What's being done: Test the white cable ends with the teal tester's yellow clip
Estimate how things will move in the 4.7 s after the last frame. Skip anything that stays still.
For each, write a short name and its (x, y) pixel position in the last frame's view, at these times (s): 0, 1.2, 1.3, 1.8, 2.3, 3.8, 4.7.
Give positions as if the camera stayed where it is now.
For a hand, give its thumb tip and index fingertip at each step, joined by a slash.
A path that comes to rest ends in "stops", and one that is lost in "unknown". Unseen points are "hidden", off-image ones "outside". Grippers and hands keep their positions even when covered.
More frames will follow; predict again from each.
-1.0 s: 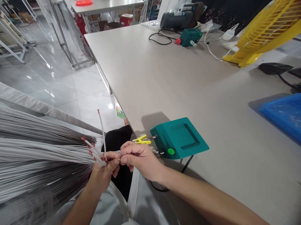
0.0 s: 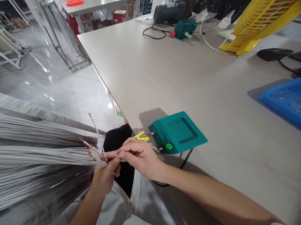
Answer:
bunch of white cables with red tips: (100, 159) (100, 158) (98, 157) (102, 158) (100, 158) (118, 149) (102, 155)
left hand: (118, 157)/(120, 157) (118, 154)/(120, 155) (116, 153)/(119, 154) (123, 156)/(124, 157) (120, 155)/(121, 157) (134, 144)/(129, 136) (121, 150)/(120, 152)
right hand: (120, 153)/(118, 157) (128, 157)/(124, 157) (129, 154)/(124, 154) (126, 152)/(124, 157) (125, 153)/(121, 151) (147, 137)/(149, 138) (129, 152)/(122, 146)

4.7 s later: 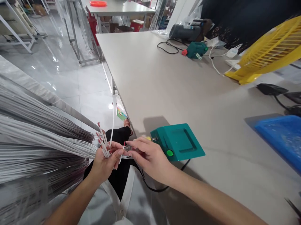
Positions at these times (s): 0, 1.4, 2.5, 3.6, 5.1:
bunch of white cables with red tips: (104, 149) (99, 150) (106, 152) (98, 149) (103, 151)
left hand: (123, 148)/(121, 149) (116, 144)/(121, 137) (124, 146)/(124, 148) (117, 148)/(117, 156) (123, 150)/(125, 150)
right hand: (131, 151)/(126, 144) (128, 135)/(130, 145) (127, 144)/(121, 144) (119, 149)/(118, 150) (134, 152)/(133, 152)

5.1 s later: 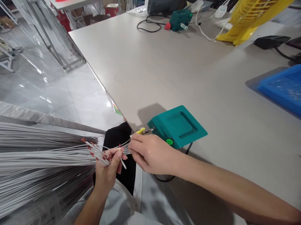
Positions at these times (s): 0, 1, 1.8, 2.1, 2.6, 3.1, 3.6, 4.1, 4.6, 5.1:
bunch of white cables with red tips: (101, 158) (111, 149) (117, 147) (113, 149) (93, 158) (94, 156) (89, 156) (104, 148) (95, 150) (92, 155)
left hand: (121, 152)/(124, 151) (127, 143)/(122, 132) (133, 143)/(127, 132) (131, 144)/(126, 133) (115, 150)/(115, 151) (117, 152)/(119, 154) (109, 146)/(108, 136) (114, 148)/(118, 147) (103, 144)/(107, 142) (110, 148)/(111, 146)
right hand: (131, 151)/(132, 151) (148, 132)/(148, 134) (144, 136)/(146, 131) (142, 142)/(141, 128) (125, 150)/(116, 146) (119, 147)/(116, 148) (116, 161)/(111, 160) (114, 161)/(116, 169) (115, 151)/(113, 158) (119, 148)/(113, 147)

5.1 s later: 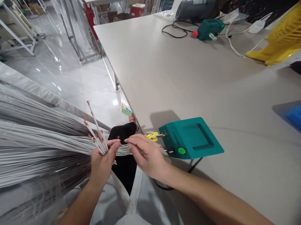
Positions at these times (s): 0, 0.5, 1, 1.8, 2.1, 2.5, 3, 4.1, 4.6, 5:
bunch of white cables with red tips: (101, 146) (109, 149) (106, 150) (100, 150) (106, 154) (106, 152) (115, 153) (108, 150) (106, 150) (110, 151)
left hand: (119, 143)/(119, 142) (126, 147)/(126, 149) (123, 148)/(123, 149) (118, 150)/(120, 150) (122, 151)/(123, 153) (123, 149)/(124, 151) (132, 153)/(130, 157) (124, 149)/(124, 153) (123, 149)/(122, 151) (124, 150)/(124, 153)
right hand: (129, 145)/(122, 143) (128, 143)/(126, 149) (133, 142)/(127, 142) (120, 146)/(119, 149) (127, 148)/(125, 151) (134, 149)/(129, 147) (131, 149)/(128, 153) (131, 144)/(127, 145) (133, 144)/(129, 149) (128, 147)/(127, 151)

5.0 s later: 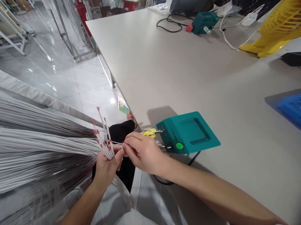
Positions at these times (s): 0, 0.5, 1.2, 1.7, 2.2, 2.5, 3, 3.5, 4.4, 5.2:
bunch of white cables with red tips: (108, 150) (109, 152) (110, 150) (114, 143) (121, 140) (122, 141) (120, 142) (101, 147) (111, 147) (103, 146)
left hand: (123, 149)/(122, 152) (126, 150)/(127, 153) (127, 150)/(128, 150) (129, 141)/(126, 132) (138, 139)/(132, 131) (139, 140)/(134, 132) (136, 141)/(131, 133) (120, 145)/(119, 145) (127, 146)/(124, 154) (120, 142)/(122, 139)
right hand: (126, 145)/(125, 150) (126, 147)/(126, 151) (129, 148)/(128, 150) (156, 135)/(151, 129) (158, 132)/(156, 136) (157, 132)/(154, 136) (148, 141)/(144, 123) (129, 147)/(122, 141) (122, 146)/(118, 146) (127, 143)/(122, 146)

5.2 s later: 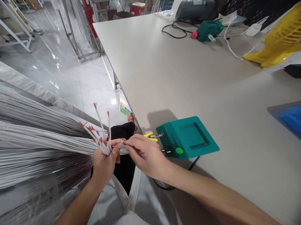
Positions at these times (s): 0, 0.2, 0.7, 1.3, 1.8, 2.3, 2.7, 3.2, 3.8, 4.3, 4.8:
bunch of white cables with red tips: (104, 147) (106, 148) (105, 151) (100, 149) (103, 152) (101, 148) (107, 152) (109, 151) (106, 151) (102, 150) (110, 152)
left hand: (121, 144)/(123, 141) (124, 143)/(124, 143) (122, 147)/(123, 145) (118, 148)/(120, 152) (122, 150)/(123, 153) (119, 143)/(120, 146) (124, 149)/(125, 153) (125, 148)/(125, 152) (122, 148)/(123, 151) (122, 147)/(122, 151) (129, 152)/(131, 155)
right hand: (129, 145)/(124, 148) (131, 142)/(126, 142) (131, 143)/(129, 145) (120, 148)/(120, 149) (126, 146)/(124, 155) (134, 151)/(130, 155) (128, 146)/(128, 155) (128, 145)/(126, 147) (127, 144)/(124, 146) (130, 147)/(127, 149) (131, 149)/(131, 154)

